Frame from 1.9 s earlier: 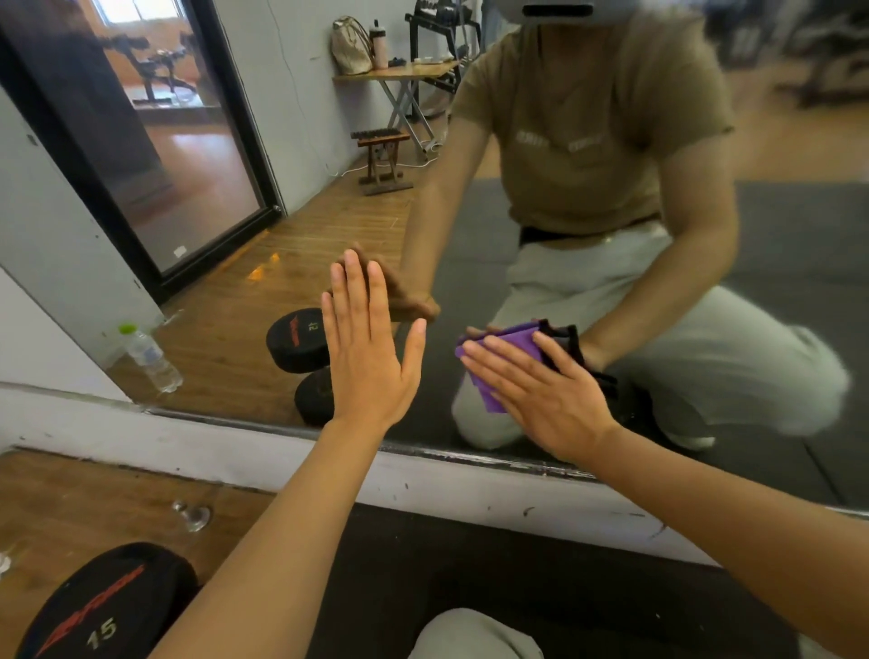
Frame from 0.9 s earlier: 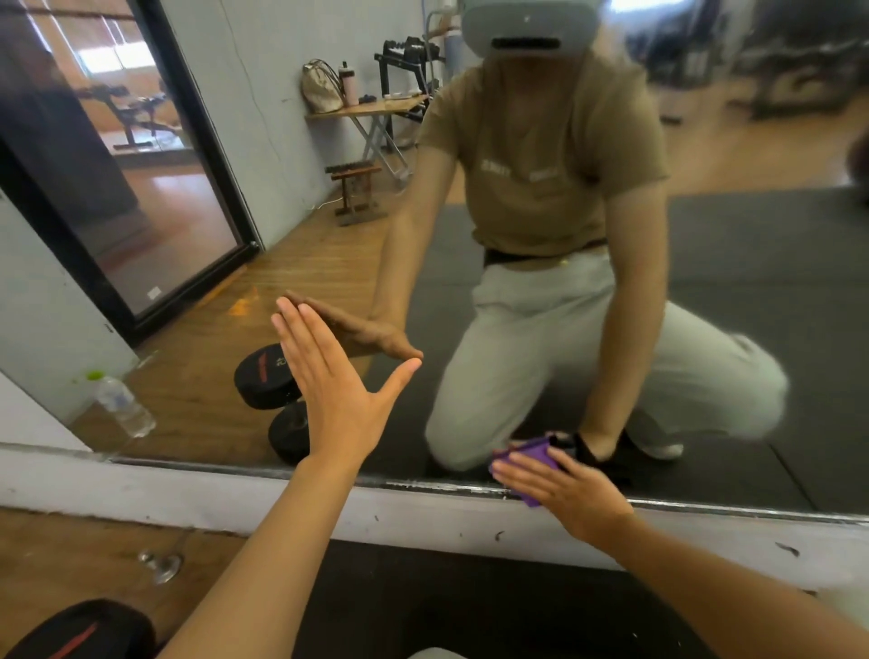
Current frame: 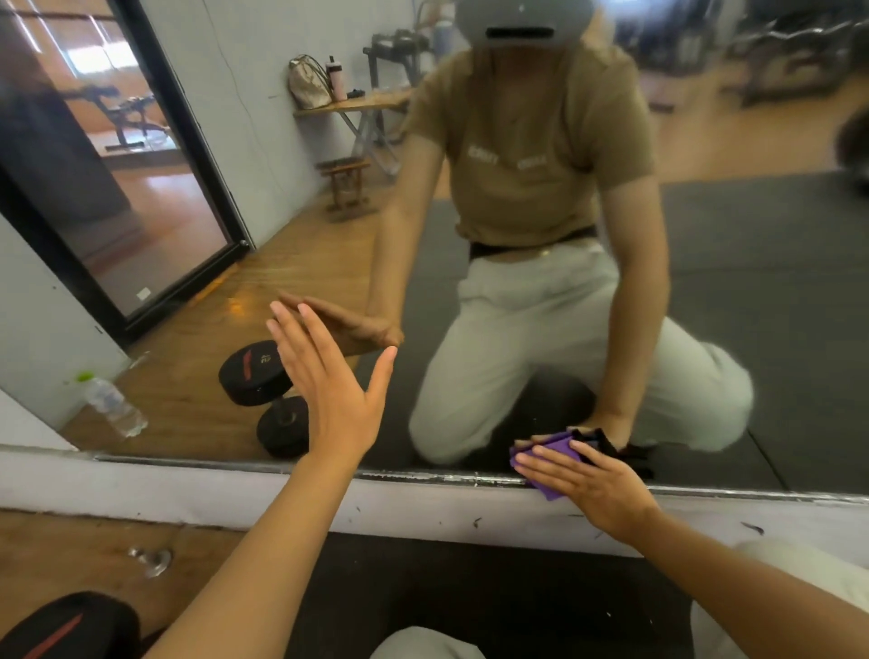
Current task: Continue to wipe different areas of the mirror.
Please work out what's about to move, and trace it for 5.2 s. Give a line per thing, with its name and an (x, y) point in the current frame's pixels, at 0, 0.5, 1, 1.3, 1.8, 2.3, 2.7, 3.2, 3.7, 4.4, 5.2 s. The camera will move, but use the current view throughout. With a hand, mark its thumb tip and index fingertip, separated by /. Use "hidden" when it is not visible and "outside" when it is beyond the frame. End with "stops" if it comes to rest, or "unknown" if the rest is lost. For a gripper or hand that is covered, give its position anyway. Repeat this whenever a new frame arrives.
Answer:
purple and black cleaning cloth: (557, 461) (543, 430) (616, 387) (609, 421) (691, 403) (680, 474) (761, 377) (737, 465) (839, 363) (796, 462) outside
left hand: (389, 342)/(297, 307) (415, 348)/(330, 314) (451, 345)/(342, 316) (465, 345)/(344, 317) (496, 359)/(347, 317) (492, 363)/(349, 313) (487, 356)/(397, 311) (514, 354)/(433, 312) (521, 356)/(436, 313) (557, 366)/(503, 321) (583, 362)/(554, 310)
right hand: (592, 495)/(522, 453) (558, 453)/(512, 430) (606, 406)/(573, 371) (597, 439)/(572, 410) (673, 418)/(653, 380) (681, 506)/(639, 454) (732, 387)/(739, 335) (718, 476)/(712, 428) (798, 374)/(841, 320) (777, 456)/(818, 419) (853, 306)/outside

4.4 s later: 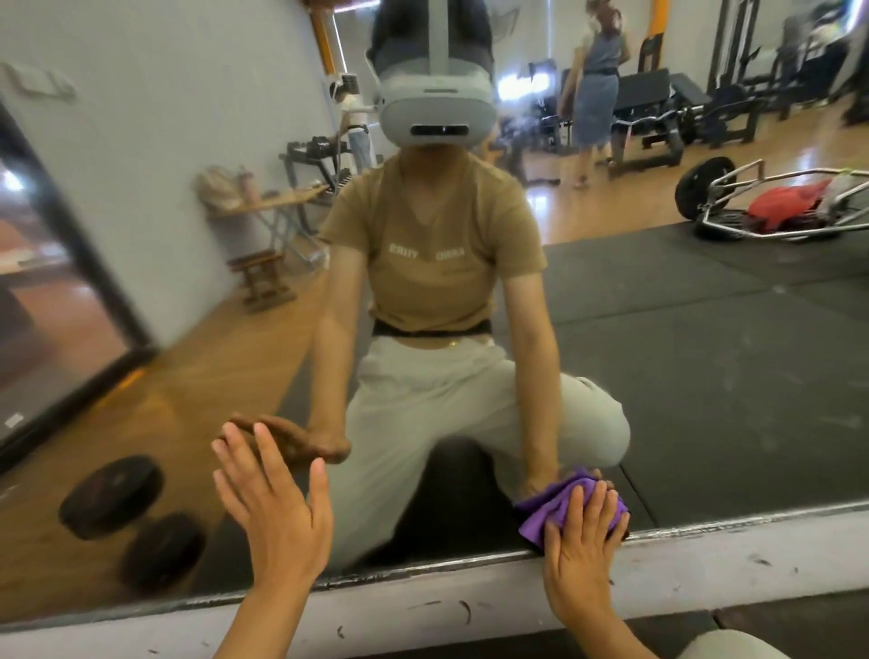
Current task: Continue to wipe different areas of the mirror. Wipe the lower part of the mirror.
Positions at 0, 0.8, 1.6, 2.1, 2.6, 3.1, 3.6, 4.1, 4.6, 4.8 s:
purple and black cleaning cloth: (572, 510) (573, 355) (566, 360) (519, 9) hidden hidden hidden hidden hidden hidden
left hand: (313, 457)/(254, 421) (338, 449)/(290, 405) (326, 406)/(280, 366) (221, 134)/(200, 122) outside unknown
right hand: (557, 506)/(583, 464) (530, 368)/(567, 313) (552, 372)/(522, 333) (501, 32)/outside unknown

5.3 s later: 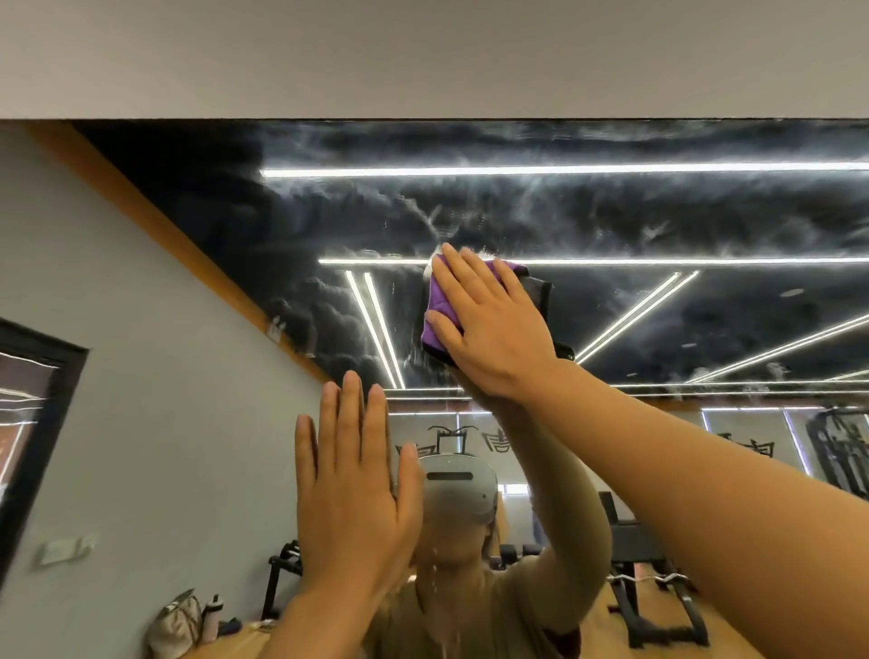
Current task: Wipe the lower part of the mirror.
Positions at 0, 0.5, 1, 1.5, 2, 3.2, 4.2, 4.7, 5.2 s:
purple and black cleaning cloth: (475, 311) (483, 319) (518, 335) (550, 365) (603, 379) (645, 357) (637, 355) (665, 356) (715, 302)
left hand: (410, 436)/(372, 381) (402, 439)/(367, 388) (425, 422)/(397, 368) (467, 428)/(406, 366) (501, 428)/(412, 367) (498, 423)/(436, 372) (539, 421)/(476, 369) (602, 417)/(517, 361) (613, 421)/(532, 364)
right hand: (434, 306)/(435, 253) (444, 315)/(439, 263) (486, 340)/(474, 291) (516, 370)/(505, 322) (567, 388)/(554, 339) (600, 370)/(587, 311) (614, 373)/(573, 320) (647, 371)/(604, 323) (691, 305)/(661, 257)

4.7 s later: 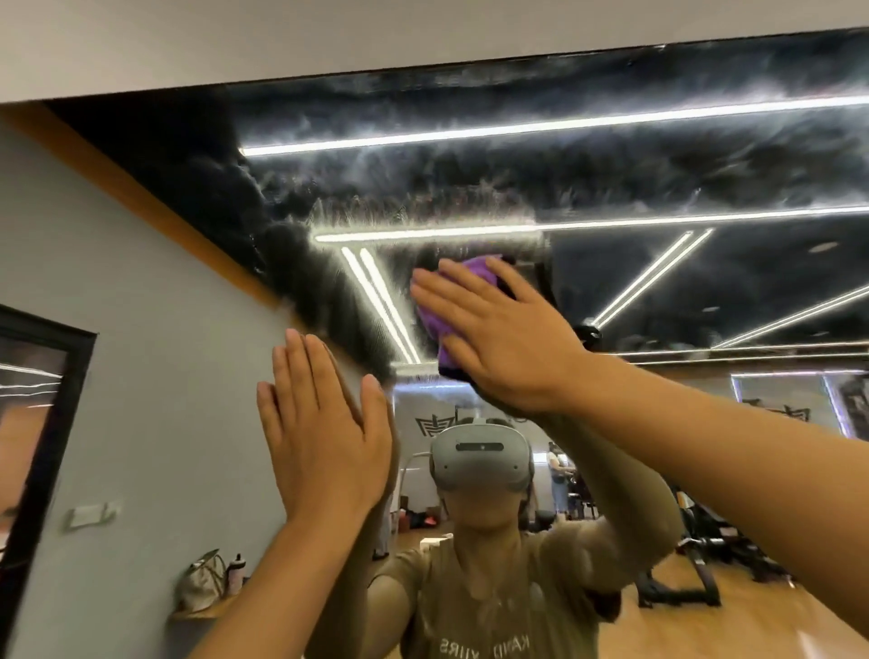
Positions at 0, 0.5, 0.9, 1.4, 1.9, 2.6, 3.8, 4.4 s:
purple and black cleaning cloth: (472, 314) (538, 255) (552, 338) (582, 270) (614, 242) (655, 244) (670, 327) (696, 432)
left hand: (368, 377)/(298, 324) (387, 381)/(318, 326) (402, 374)/(322, 332) (446, 381)/(376, 330) (449, 383)/(378, 333) (448, 383)/(378, 335) (439, 437)/(380, 375) (442, 449)/(383, 385)
right hand: (442, 330)/(419, 283) (499, 259)/(491, 210) (526, 352)/(493, 305) (548, 273)/(533, 226) (585, 242)/(564, 197) (623, 240)/(605, 193) (617, 334)/(623, 269) (635, 450)/(630, 370)

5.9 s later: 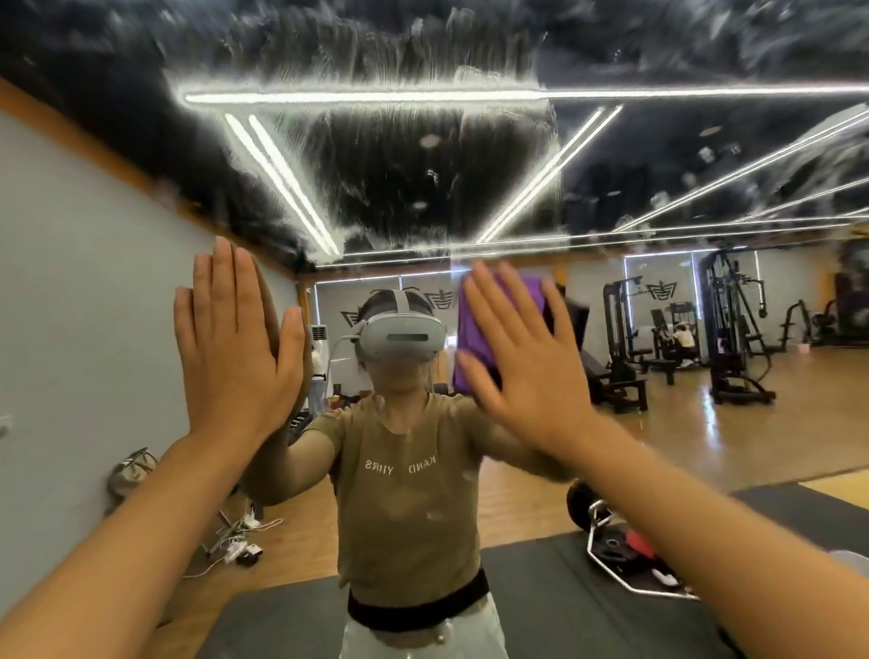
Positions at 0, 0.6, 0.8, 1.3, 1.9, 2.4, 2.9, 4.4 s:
purple and black cleaning cloth: (511, 334) (481, 266) (472, 193) (476, 514) (428, 272) (431, 453) (389, 308) (346, 513)
left hand: (291, 302)/(230, 239) (288, 310)/(233, 241) (283, 320)/(236, 248) (278, 329)/(236, 255) (263, 340)/(231, 267) (256, 361)/(224, 288) (239, 382)/(209, 305) (222, 388)/(208, 313)
right hand: (464, 347)/(474, 278) (435, 280)/(434, 217) (426, 197)/(439, 133) (439, 547)/(420, 475) (384, 280)/(391, 213) (401, 485)/(371, 423) (344, 322)/(347, 252) (331, 553)/(286, 501)

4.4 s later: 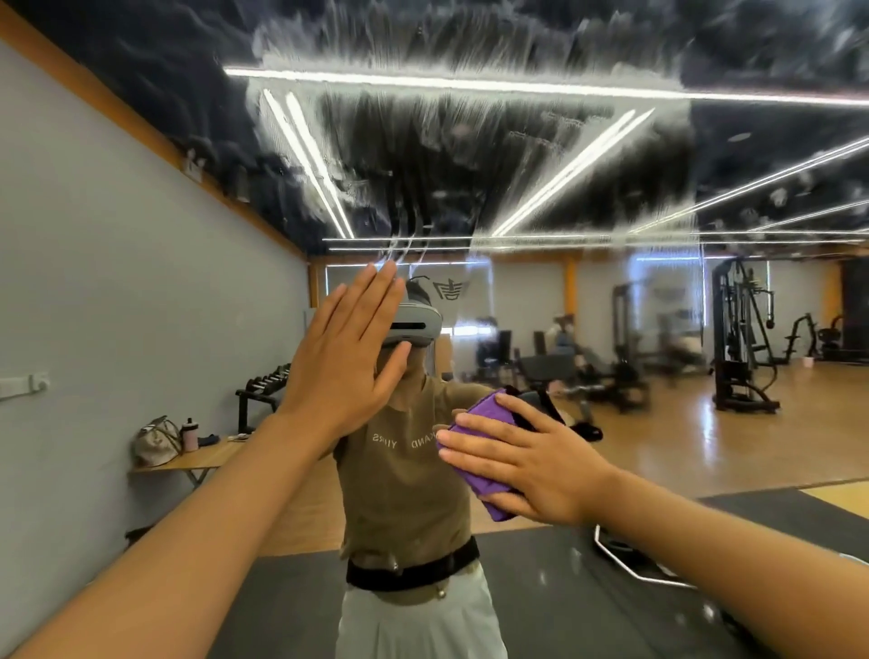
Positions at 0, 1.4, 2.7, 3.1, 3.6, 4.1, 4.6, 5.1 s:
purple and black cleaning cloth: (496, 451) (474, 189) (395, 397) (376, 338) (317, 204) (332, 436) (310, 281) (324, 501)
left hand: (404, 336)/(392, 271) (365, 354)/(356, 289) (262, 365)/(249, 301) (232, 358)/(193, 296) (215, 371)/(190, 303) (205, 377)/(191, 311) (204, 376)/(186, 309) (211, 381)/(186, 311)
right hand: (482, 484)/(443, 438) (437, 196)/(435, 138) (372, 436)/(337, 382) (373, 370)/(321, 347) (275, 225)/(267, 165) (310, 471)/(276, 416) (263, 301)/(265, 238) (302, 536)/(268, 478)

